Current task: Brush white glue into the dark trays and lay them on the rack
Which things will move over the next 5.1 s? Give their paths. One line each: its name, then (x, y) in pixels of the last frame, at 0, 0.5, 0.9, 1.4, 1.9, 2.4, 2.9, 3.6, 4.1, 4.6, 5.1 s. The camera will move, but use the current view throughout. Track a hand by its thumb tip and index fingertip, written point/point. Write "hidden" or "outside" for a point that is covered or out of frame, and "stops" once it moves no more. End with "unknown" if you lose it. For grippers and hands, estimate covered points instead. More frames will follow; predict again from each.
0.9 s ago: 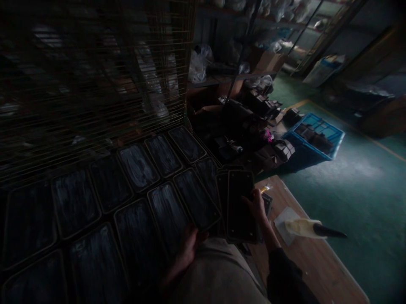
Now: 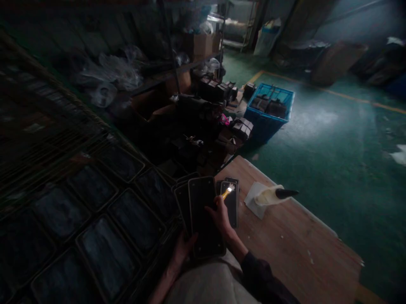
yellow-handled glue brush: (225, 194) (256, 202) (257, 202) (268, 204) (266, 203) (264, 204) (267, 206) (268, 213) (237, 185) (232, 206) (231, 192)
dark rectangular tray: (206, 216) (236, 212) (229, 203) (229, 205) (230, 205) (226, 202) stops
stack of dark trays: (198, 216) (229, 210) (228, 202) stops
left hand: (199, 231)/(196, 227) (230, 215)/(227, 210) (227, 203)/(224, 201) (220, 210)/(217, 208) (223, 212)/(219, 215) (221, 210)/(218, 212) (220, 215)/(217, 218) (218, 217)/(215, 220) stops
right hand: (208, 206)/(215, 203) (240, 204)/(244, 205) (248, 210)/(245, 206) (269, 208)/(268, 205) (264, 202)/(263, 200) (265, 207)/(264, 205) (272, 207)/(272, 209) (273, 215)/(271, 216) (239, 191)/(238, 187) (236, 213)/(233, 210) (235, 197)/(233, 195)

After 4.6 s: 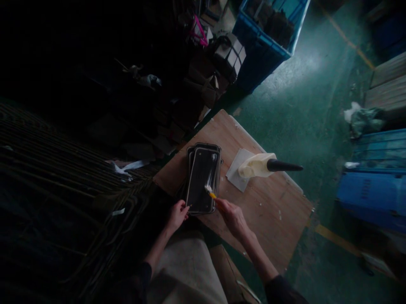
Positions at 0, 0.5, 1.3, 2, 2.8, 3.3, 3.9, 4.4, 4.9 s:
yellow-handled glue brush: (213, 195) (211, 176) (205, 160) (205, 198) (206, 217) (216, 164) (214, 186) (226, 191) (249, 201)
dark rectangular tray: (202, 180) (203, 180) (202, 180) (202, 180) (203, 181) (203, 182) (203, 183) (225, 208) outside
left hand: (189, 206)/(187, 209) (189, 206)/(187, 208) (187, 207)/(187, 208) (189, 206)/(187, 207) (189, 206)/(186, 207) (189, 206)/(186, 207) (190, 208)/(189, 204) (200, 251)/(208, 224) outside
right hand: (218, 207)/(213, 202) (218, 184)/(213, 180) (210, 170)/(206, 164) (213, 205)/(209, 200) (211, 231)/(207, 225) (220, 175)/(216, 169) (222, 194)/(218, 190) unknown

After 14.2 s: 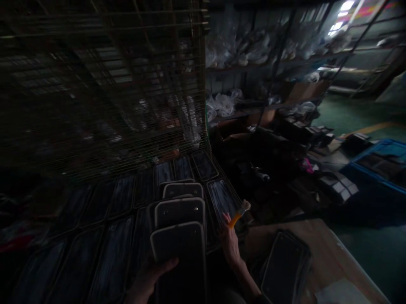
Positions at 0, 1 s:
yellow-handled glue brush: (237, 218) (244, 209)
stack of dark trays: (180, 247) (219, 222)
left hand: (180, 248)/(175, 231) (218, 206)/(209, 201)
right hand: (223, 229)/(220, 219) (227, 222)/(228, 216)

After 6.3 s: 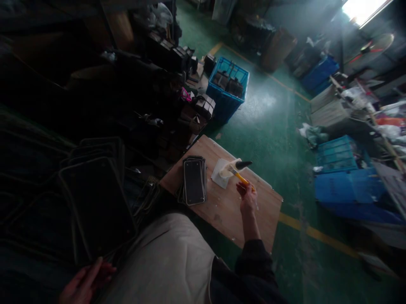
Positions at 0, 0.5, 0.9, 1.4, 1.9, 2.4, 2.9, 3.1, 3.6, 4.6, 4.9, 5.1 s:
yellow-handled glue brush: (242, 179) (241, 173) (234, 174) (194, 178) (199, 168) (200, 163) (75, 190) (65, 178) (83, 249) (59, 248) (74, 263) (65, 201)
right hand: (249, 183)/(245, 181) (257, 182)/(252, 175) (252, 183)/(246, 175) (219, 191)/(212, 180) (221, 179)/(213, 170) (214, 172)/(209, 164) (94, 196)/(90, 190) (75, 187)/(77, 181) (97, 251)/(97, 249) (74, 249)/(69, 246) (91, 249)/(86, 248) (82, 203)/(79, 199)

